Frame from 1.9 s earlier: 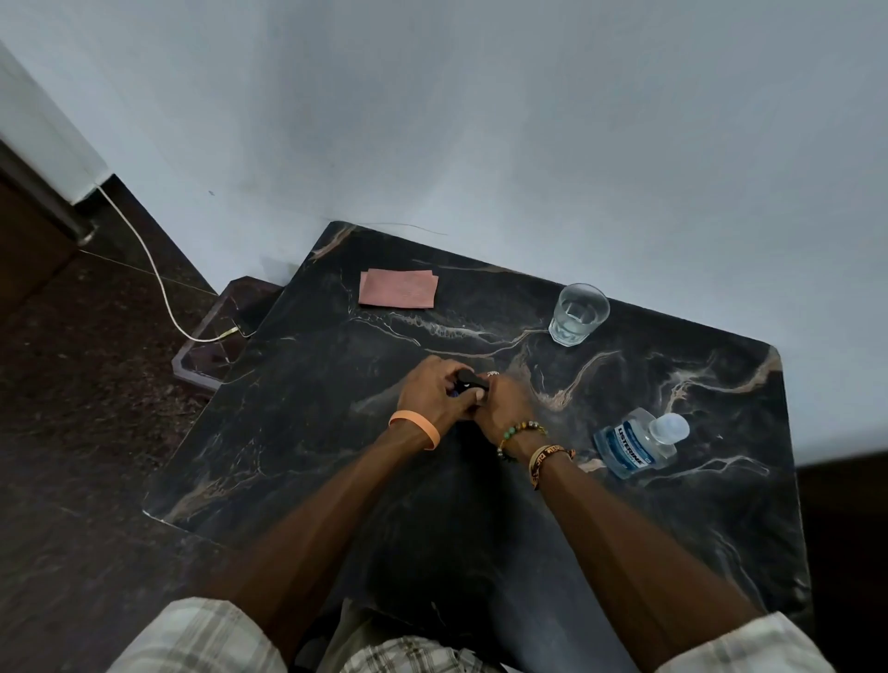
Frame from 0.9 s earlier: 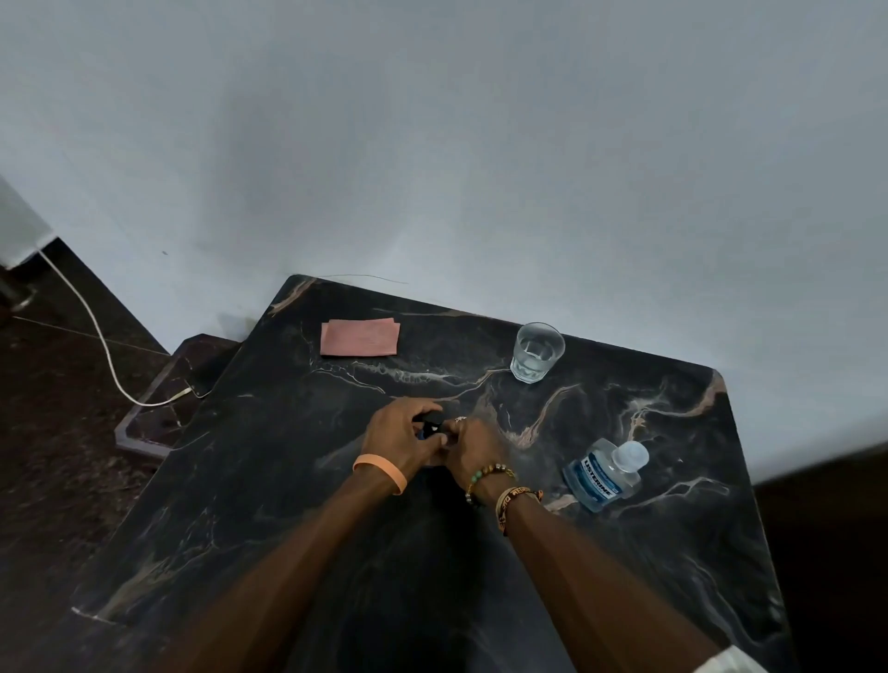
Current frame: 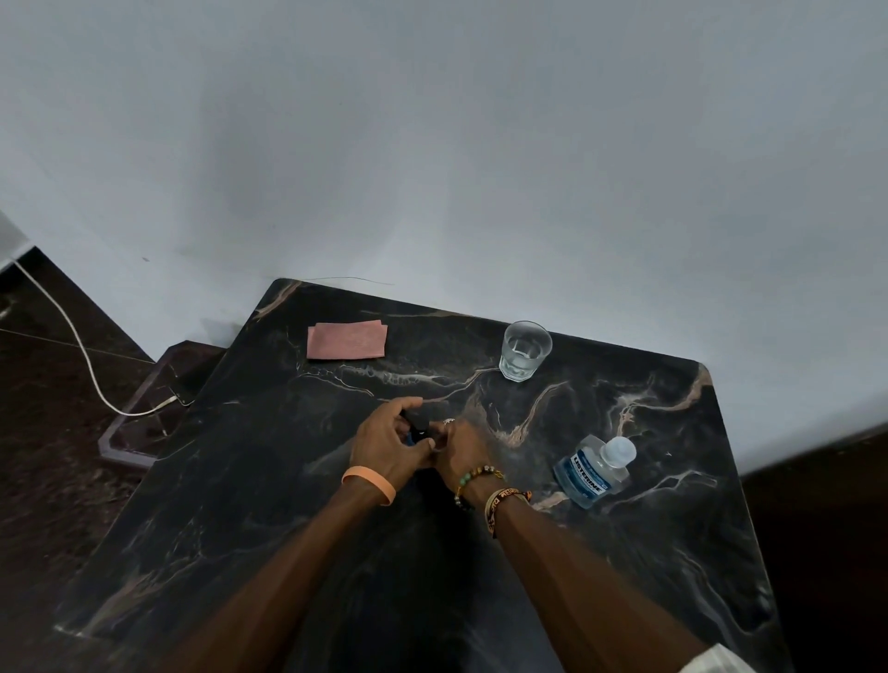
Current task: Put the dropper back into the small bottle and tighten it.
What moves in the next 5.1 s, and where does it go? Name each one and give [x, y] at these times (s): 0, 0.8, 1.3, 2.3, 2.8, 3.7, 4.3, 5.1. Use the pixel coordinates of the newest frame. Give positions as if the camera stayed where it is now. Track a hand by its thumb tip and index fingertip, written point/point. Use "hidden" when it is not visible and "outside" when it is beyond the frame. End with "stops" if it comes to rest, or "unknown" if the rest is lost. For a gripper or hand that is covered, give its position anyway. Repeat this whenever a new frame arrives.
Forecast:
left hand: [435, 442]/[420, 399] [436, 438]/[420, 395] [438, 437]/[426, 404] [435, 447]/[425, 413] [428, 448]/[426, 417] [430, 446]/[423, 413] [427, 447]/[424, 420] [487, 366]/[479, 317]
right hand: [426, 449]/[424, 431] [426, 446]/[424, 445] [424, 451]/[426, 452] [416, 455]/[417, 437] [414, 458]/[417, 435] [410, 452]/[421, 432] [409, 453]/[422, 431] [505, 355]/[569, 341]

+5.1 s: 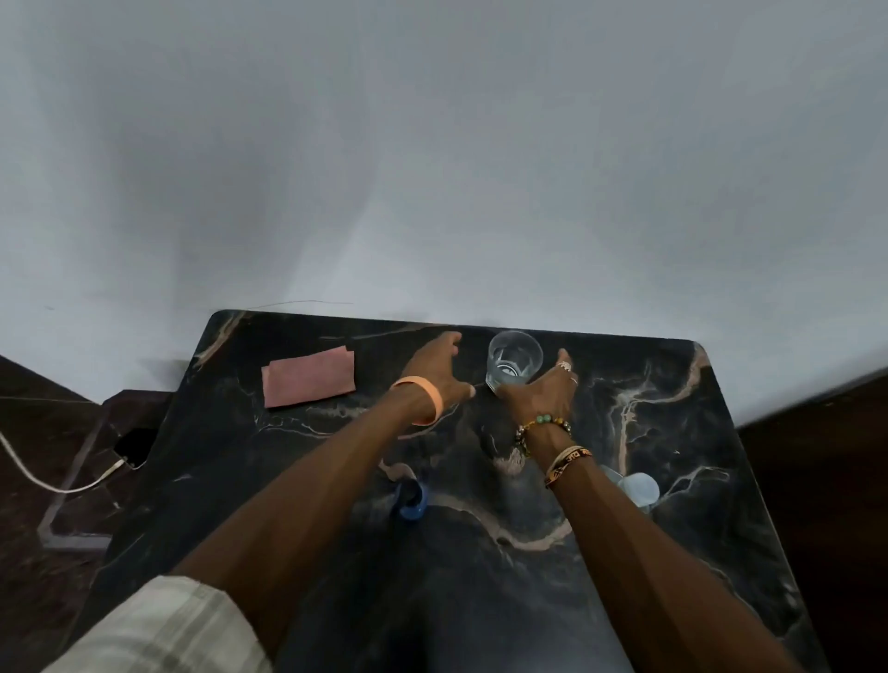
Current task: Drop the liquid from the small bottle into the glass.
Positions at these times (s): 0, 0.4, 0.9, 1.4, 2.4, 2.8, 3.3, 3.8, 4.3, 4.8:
small blue pump bottle: [411, 498] [411, 498] [411, 498] [411, 498] [411, 498] [411, 498] [411, 498] [411, 498] [412, 492] [468, 461]
clear drinking glass: [512, 362] [513, 360] [512, 360] [513, 334] [520, 517] [470, 562] [445, 570] stops
left hand: [475, 394]/[458, 335] [513, 385]/[495, 331] [509, 369]/[503, 339] [514, 371]/[496, 306] [536, 556]/[494, 475] [492, 587]/[471, 532] [467, 610]/[429, 541] [360, 559]/[357, 506] [412, 513]/[396, 488] [479, 497]/[462, 441]
right hand: [493, 379]/[562, 351] [492, 380]/[531, 356] [493, 371]/[527, 353] [491, 352]/[524, 323] [507, 560]/[521, 502] [461, 607]/[474, 533] [440, 625]/[450, 541] [485, 501]/[477, 463] [407, 508]/[402, 468] [450, 471]/[471, 419]

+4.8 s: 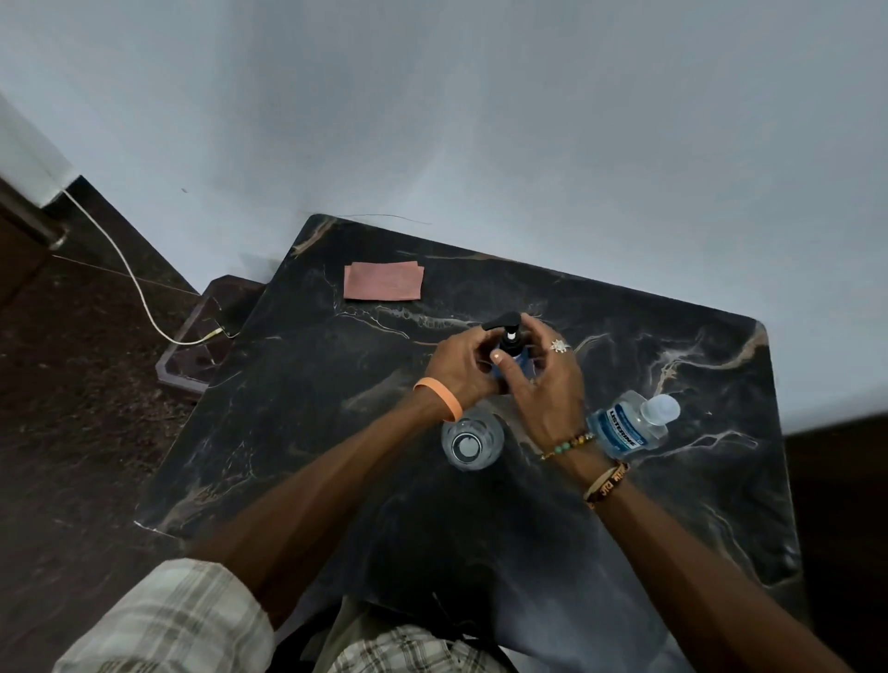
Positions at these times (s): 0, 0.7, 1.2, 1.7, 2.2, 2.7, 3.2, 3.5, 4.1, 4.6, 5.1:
small blue pump bottle: [512, 354] [572, 393] [507, 466] [509, 479] [510, 478] [512, 475] [512, 476] [512, 473] [509, 469] [520, 454] [522, 447]
left hand: [516, 383]/[509, 340] [545, 426]/[527, 354] [491, 481]/[476, 410] [494, 474]/[475, 419] [490, 475]/[476, 413] [488, 473]/[476, 412] [489, 473]/[476, 412] [488, 472]/[475, 407] stops
right hand: [496, 351]/[522, 317] [544, 378]/[577, 334] [487, 483]/[490, 410] [502, 495]/[496, 421] [505, 491]/[496, 423] [505, 487]/[497, 422] [502, 487]/[500, 417] [502, 483]/[496, 417] [497, 476]/[498, 407] [494, 469]/[522, 399] [497, 458]/[506, 418]

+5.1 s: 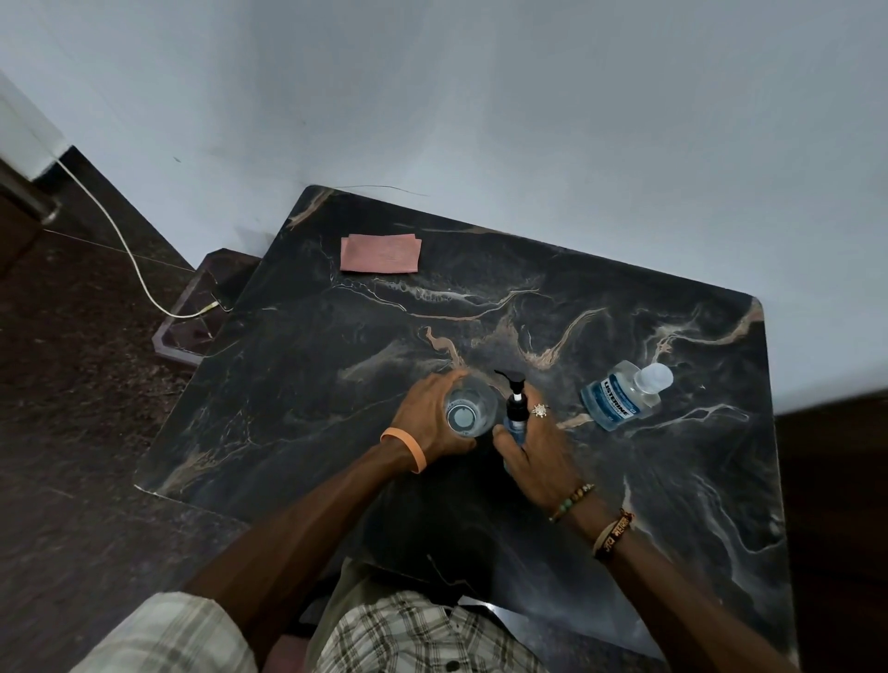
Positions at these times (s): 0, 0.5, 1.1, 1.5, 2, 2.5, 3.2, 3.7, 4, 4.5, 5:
small blue pump bottle: [516, 415] [529, 429] [521, 441] stops
clear drinking glass: [469, 408] [469, 409] [470, 409] [466, 408] [466, 408] [457, 383] [538, 249] [589, 214] [593, 221] [587, 232] [572, 246]
left hand: [480, 438]/[466, 374] [479, 440]/[461, 369] [477, 447]/[458, 362] [469, 443]/[458, 371] [463, 434]/[461, 390] [463, 420]/[450, 360] [550, 280]/[536, 228] [592, 250]/[583, 187] [586, 254]/[584, 195] [585, 261]/[579, 209] [569, 272]/[565, 221]
right hand: [492, 424]/[501, 385] [505, 432]/[522, 414] [495, 454]/[539, 385] [470, 431]/[505, 352] [464, 446]/[472, 401] [454, 417]/[463, 376] [523, 277]/[557, 224] [573, 244]/[613, 197] [581, 246]/[619, 202] [576, 254]/[607, 214] [560, 267]/[591, 231]

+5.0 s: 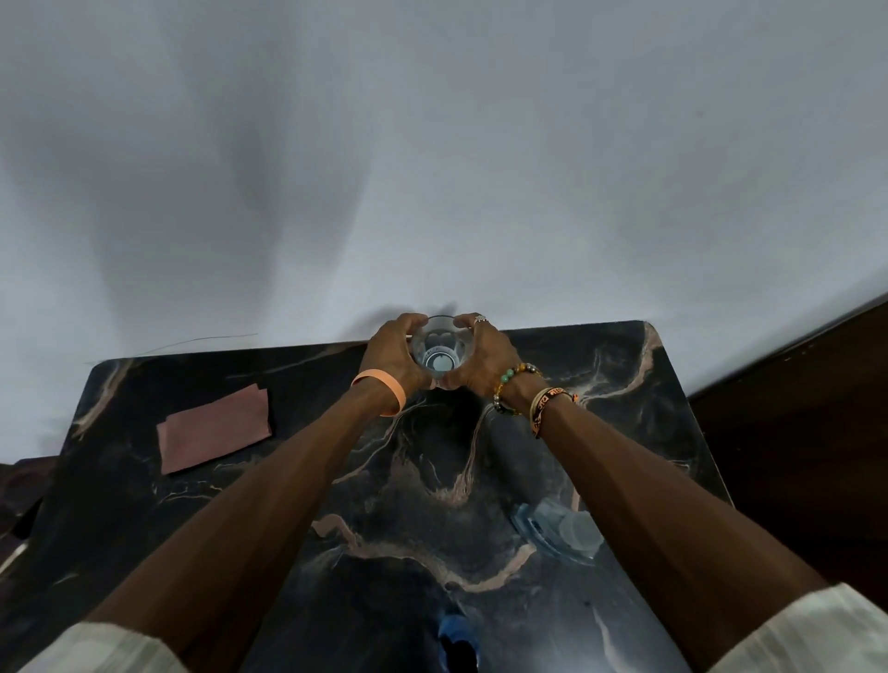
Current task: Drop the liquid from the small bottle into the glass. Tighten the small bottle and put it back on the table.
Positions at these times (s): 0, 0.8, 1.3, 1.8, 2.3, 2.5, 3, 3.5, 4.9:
small blue pump bottle: [459, 644] [459, 644] [459, 644] [459, 644] [459, 644] [457, 641] [438, 635] [440, 634] [433, 630]
left hand: [447, 386]/[424, 323] [440, 398]/[424, 337] [405, 384]/[399, 328] [382, 397]/[382, 359] outside/[427, 586] outside/[449, 627] outside/[444, 640] outside/[446, 634] [435, 670]/[431, 617]
right hand: [435, 385]/[456, 323] [435, 395]/[453, 339] [444, 375]/[478, 300] [442, 402]/[429, 338] outside/[461, 591] outside/[457, 663] outside/[435, 662] outside/[430, 639] outside/[418, 644]

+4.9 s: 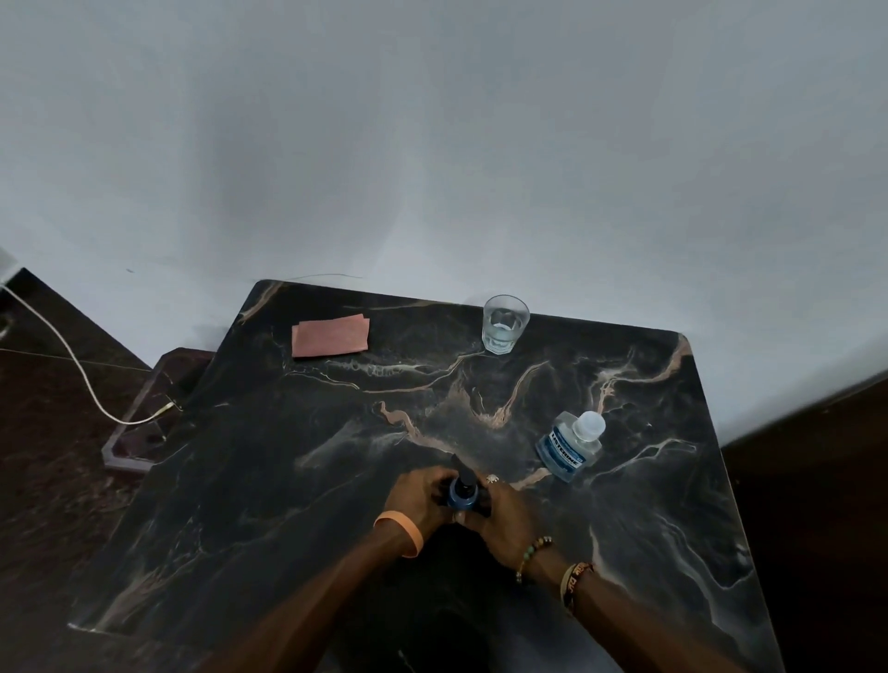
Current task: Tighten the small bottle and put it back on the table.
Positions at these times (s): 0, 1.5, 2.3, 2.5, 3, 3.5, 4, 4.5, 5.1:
small blue pump bottle: [463, 490] [408, 287] [409, 292] [408, 295] [406, 304] stops
left hand: [461, 512]/[465, 479] [389, 298]/[398, 278] [391, 304]/[399, 282] [389, 306]/[398, 285] [386, 324]/[397, 295] [365, 317]/[370, 295] [517, 425]/[513, 368] [606, 468]/[576, 418] [605, 459]/[579, 419]
right hand: [456, 511]/[454, 484] [404, 301]/[408, 277] [405, 304]/[410, 286] [403, 307]/[409, 290] [405, 313]/[410, 299] [427, 313]/[446, 285] [513, 302]/[513, 299] [575, 442]/[567, 417] [574, 429]/[586, 418]

